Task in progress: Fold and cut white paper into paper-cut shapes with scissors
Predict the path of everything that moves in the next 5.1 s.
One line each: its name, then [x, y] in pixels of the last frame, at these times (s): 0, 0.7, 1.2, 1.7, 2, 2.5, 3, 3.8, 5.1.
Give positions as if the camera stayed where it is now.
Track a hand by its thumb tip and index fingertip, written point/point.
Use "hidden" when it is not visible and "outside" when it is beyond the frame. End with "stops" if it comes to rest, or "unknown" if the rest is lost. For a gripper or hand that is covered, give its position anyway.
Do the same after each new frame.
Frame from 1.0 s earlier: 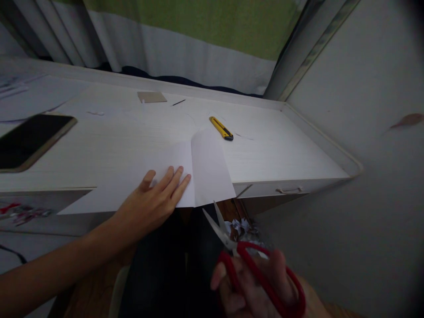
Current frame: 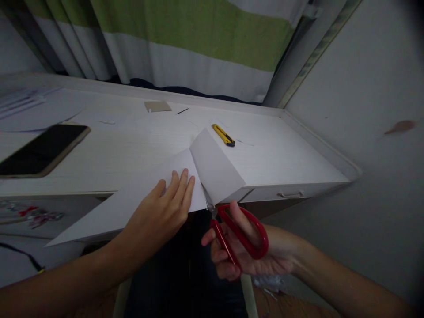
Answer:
red-handled scissors: [220, 217] [223, 232] [258, 209] [227, 193] [222, 191] [218, 191] [221, 190] [242, 208] [226, 170]
left hand: [182, 201]/[194, 182] [179, 206]/[193, 185] [183, 205]/[194, 187] [187, 204]/[198, 188] [184, 205]/[195, 187] [181, 206]/[193, 188] [180, 204]/[191, 186] [182, 200]/[192, 184] [184, 189]/[189, 167]
right hand: [229, 199]/[206, 243] [233, 220]/[211, 259] [232, 228]/[244, 224] [210, 205]/[216, 203] [205, 202]/[213, 200] [201, 206]/[210, 198] [203, 204]/[212, 197] [253, 201]/[228, 229] [199, 177]/[209, 173]

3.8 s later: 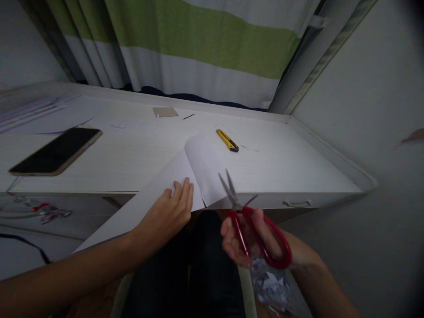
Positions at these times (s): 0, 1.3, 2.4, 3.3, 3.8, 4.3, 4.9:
folded white paper sheet: [174, 185] [177, 181] [187, 69] [178, 92] [179, 91] [180, 93] [180, 95]
red-handled scissors: [242, 215] [227, 174] hidden [207, 123] [207, 124] [207, 127] [207, 128]
left hand: [183, 203]/[193, 188] [185, 192]/[191, 171] [190, 90]/[184, 75] [182, 100]/[178, 94] [183, 101]/[178, 93] [184, 103]/[179, 94] [187, 106]/[187, 106]
right hand: [253, 208]/[227, 236] [200, 181]/[211, 177] unknown

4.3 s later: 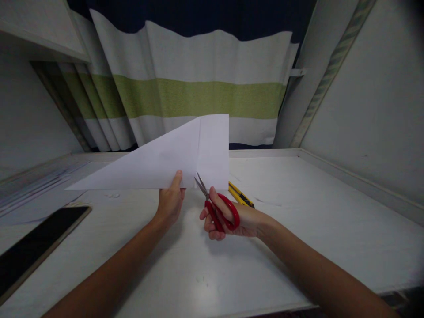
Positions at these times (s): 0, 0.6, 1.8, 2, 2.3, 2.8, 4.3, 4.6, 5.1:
red-handled scissors: [211, 201] [212, 203] [214, 192] stops
left hand: [182, 172]/[176, 161] [185, 175]/[186, 172] [199, 182]/[201, 204] [198, 183]/[198, 206] [197, 184]/[197, 209] [198, 185]/[196, 210] [201, 186]/[203, 207] stops
right hand: [211, 187]/[202, 218] [212, 186]/[200, 215] [218, 181]/[202, 206] [217, 183]/[200, 206] [216, 185]/[200, 209] [216, 186]/[200, 210] [215, 189]/[206, 210] stops

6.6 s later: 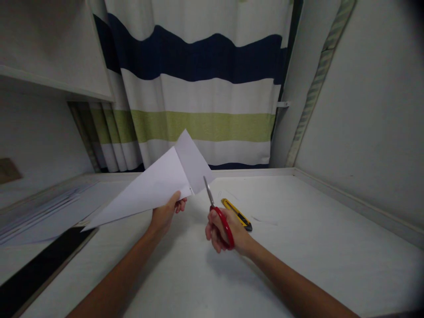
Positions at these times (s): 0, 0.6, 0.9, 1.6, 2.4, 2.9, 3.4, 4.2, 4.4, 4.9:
folded white paper sheet: [166, 181] [201, 194] [206, 194] [200, 205] [184, 204] [182, 204] [181, 206] [191, 208] stops
red-handled scissors: [215, 210] [240, 190] [241, 188] [233, 194] [225, 203] [219, 203] [220, 213] [219, 214] [220, 212] [222, 210]
left hand: [183, 193]/[186, 201] [211, 212]/[212, 228] [222, 243]/[229, 254] [195, 203]/[199, 194] [180, 198]/[180, 198] [177, 200]/[178, 199] [177, 200]/[179, 200] [186, 202]/[186, 204] [189, 202]/[188, 204] [191, 201]/[189, 203]
right hand: [210, 211]/[209, 229] [223, 195]/[230, 198] [227, 195]/[233, 195] [223, 201]/[227, 200] [218, 212]/[218, 217] [222, 213]/[220, 208] [216, 222]/[216, 226] [223, 209]/[219, 236] [224, 206]/[218, 227] [229, 201]/[220, 228]

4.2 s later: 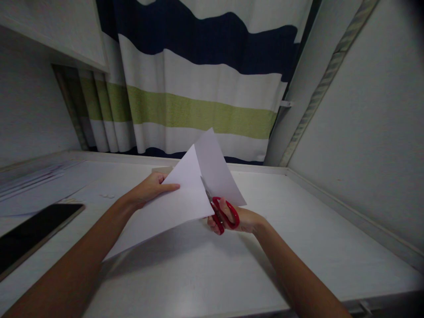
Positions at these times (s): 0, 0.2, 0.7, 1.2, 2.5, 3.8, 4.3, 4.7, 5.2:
red-handled scissors: [215, 202] [216, 200] [218, 198] [218, 199] [217, 196] [217, 196] [219, 196] [222, 192] [225, 190]
left hand: [181, 188]/[181, 190] [184, 188]/[183, 190] [187, 187]/[184, 189] [187, 188]/[184, 191] [187, 187]/[184, 190] [186, 186]/[184, 189] [183, 187]/[184, 190] [182, 190]/[183, 167] [182, 188]/[186, 168]
right hand: [219, 197]/[212, 223] [221, 194]/[212, 214] [226, 190]/[214, 215] [224, 193]/[214, 218] [223, 191]/[216, 217] [217, 195]/[219, 220] [220, 193]/[220, 214] [223, 191]/[219, 210] [216, 196]/[223, 204]

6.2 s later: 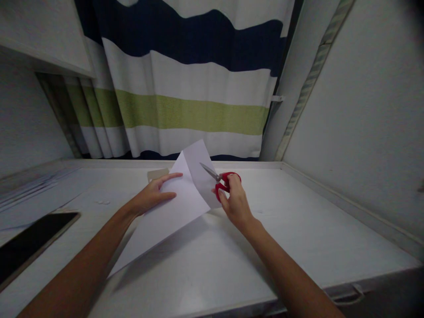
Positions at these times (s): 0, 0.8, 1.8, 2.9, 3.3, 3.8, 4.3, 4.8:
folded white paper sheet: [179, 201] [175, 202] [174, 197] [182, 208] [186, 209] [190, 211] stops
red-handled scissors: [219, 179] [216, 189] [218, 201] [216, 199] [216, 195] [217, 192] stops
left hand: [179, 193]/[182, 175] [174, 192]/[179, 172] [172, 190]/[176, 167] [181, 195]/[186, 172] [184, 197]/[190, 175] [190, 199]/[195, 178] stops
right hand: [219, 189]/[218, 180] [229, 189]/[211, 204] [226, 194]/[217, 223] [219, 193]/[217, 214] [218, 190]/[214, 215] [219, 188]/[202, 200] [218, 187]/[199, 195] [219, 187]/[200, 194]

